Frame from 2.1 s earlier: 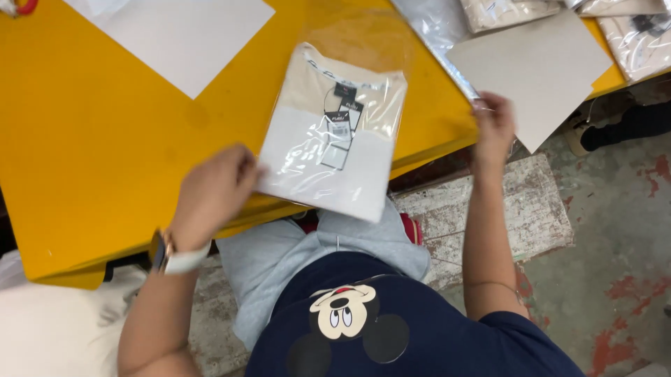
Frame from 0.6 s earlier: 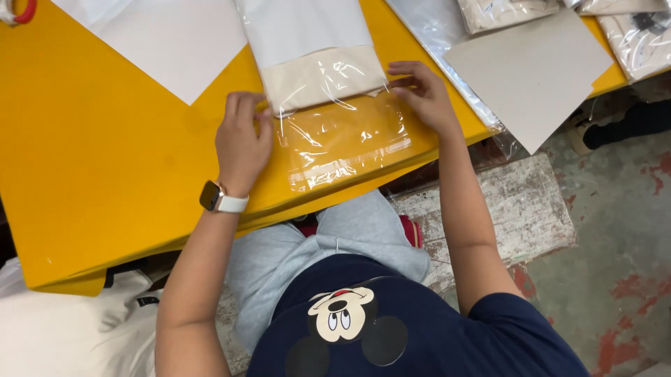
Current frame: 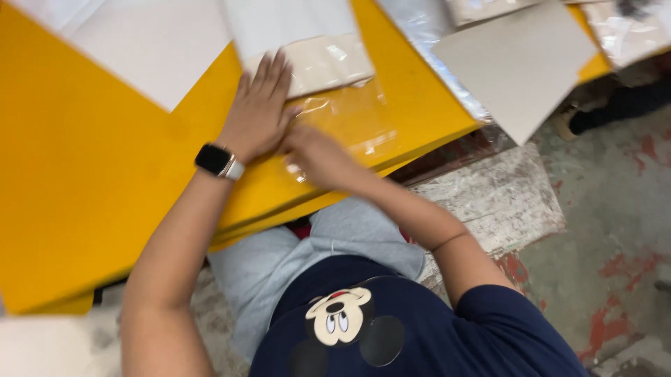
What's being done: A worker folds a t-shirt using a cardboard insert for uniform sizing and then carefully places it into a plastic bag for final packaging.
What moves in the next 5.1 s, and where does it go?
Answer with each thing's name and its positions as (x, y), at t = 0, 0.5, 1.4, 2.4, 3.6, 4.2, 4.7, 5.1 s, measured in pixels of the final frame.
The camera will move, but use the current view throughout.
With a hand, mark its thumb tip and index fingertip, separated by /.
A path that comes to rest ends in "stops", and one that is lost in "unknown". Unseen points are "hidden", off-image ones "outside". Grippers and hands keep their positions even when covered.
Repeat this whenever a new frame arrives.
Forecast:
folded white and beige t-shirt in clear plastic bag: (297, 31) (291, 23) (290, 26) (297, 27) (292, 39) (298, 64) (308, 103) (311, 111)
thin adhesive backing strip: (346, 155) (343, 157) (336, 161) (417, 165) (416, 175) hidden hidden hidden
left hand: (294, 105)/(287, 62) (294, 118)/(288, 80) (293, 120)/(290, 83) (294, 120)/(292, 82) (252, 109)/(254, 78) (292, 183)/(291, 137) (287, 206)/(301, 185) (268, 168)/(279, 164)
right hand: (292, 153)/(286, 148) (279, 174)/(281, 172) (269, 184)/(275, 182) (444, 179)/(439, 175) (446, 174)/(433, 162) (378, 145)/(359, 127) (389, 178)/(375, 165) (400, 125)/(379, 132)

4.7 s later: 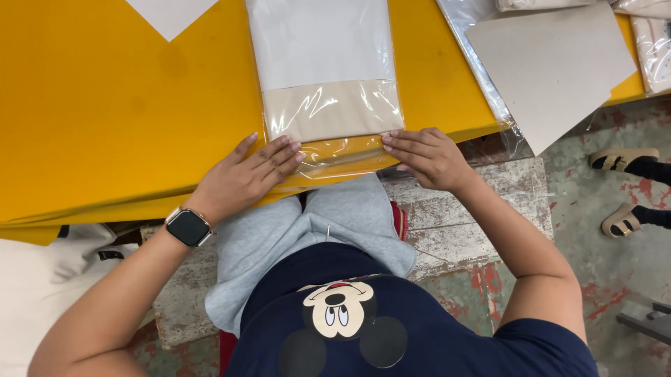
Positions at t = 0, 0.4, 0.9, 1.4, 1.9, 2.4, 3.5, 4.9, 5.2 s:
folded white and beige t-shirt in clear plastic bag: (325, 67) (328, 77) (328, 74) (328, 69) (327, 65) (321, 80) (321, 79) (325, 84) (325, 91)
left hand: (282, 176)/(301, 156) (268, 130)/(281, 129) (258, 99)/(264, 108) (261, 90)/(247, 85) (327, 100)/(310, 46) (324, 134)/(312, 42) (310, 26)/outside (314, 98)/(314, 26) (288, 54)/outside
right hand: (395, 167)/(383, 150) (420, 112)/(396, 115) (409, 86)/(395, 104) (398, 83)/(398, 105) (402, 97)/(400, 110) (329, 61)/(315, 18) (326, 27)/outside (342, 53)/(335, 15) (416, 54)/(405, 17)

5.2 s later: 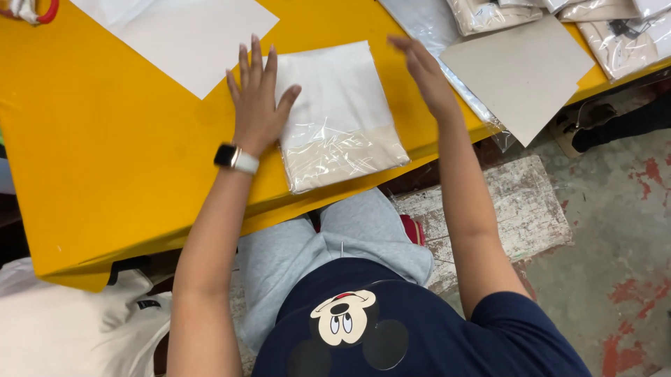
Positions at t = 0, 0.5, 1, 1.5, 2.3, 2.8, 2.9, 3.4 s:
folded white and beige t-shirt in clear plastic bag: (333, 115) (329, 110) (330, 109) (334, 107) (339, 24) (341, 82) stops
left hand: (301, 90)/(276, 51) (337, 156)/(304, 116) (320, 147)/(297, 110) (333, 92)/(316, 63) (262, 30)/(249, 7) (322, 85)/(320, 52) (331, 90)/(329, 55) (319, 77)/(311, 45)
right hand: (404, 71)/(389, 47) (394, 110)/(399, 125) (394, 123)/(399, 99) (341, 90)/(346, 58) (427, 28)/(438, 11) (358, 88)/(354, 59) (346, 92)/(342, 62) (394, 79)/(394, 74)

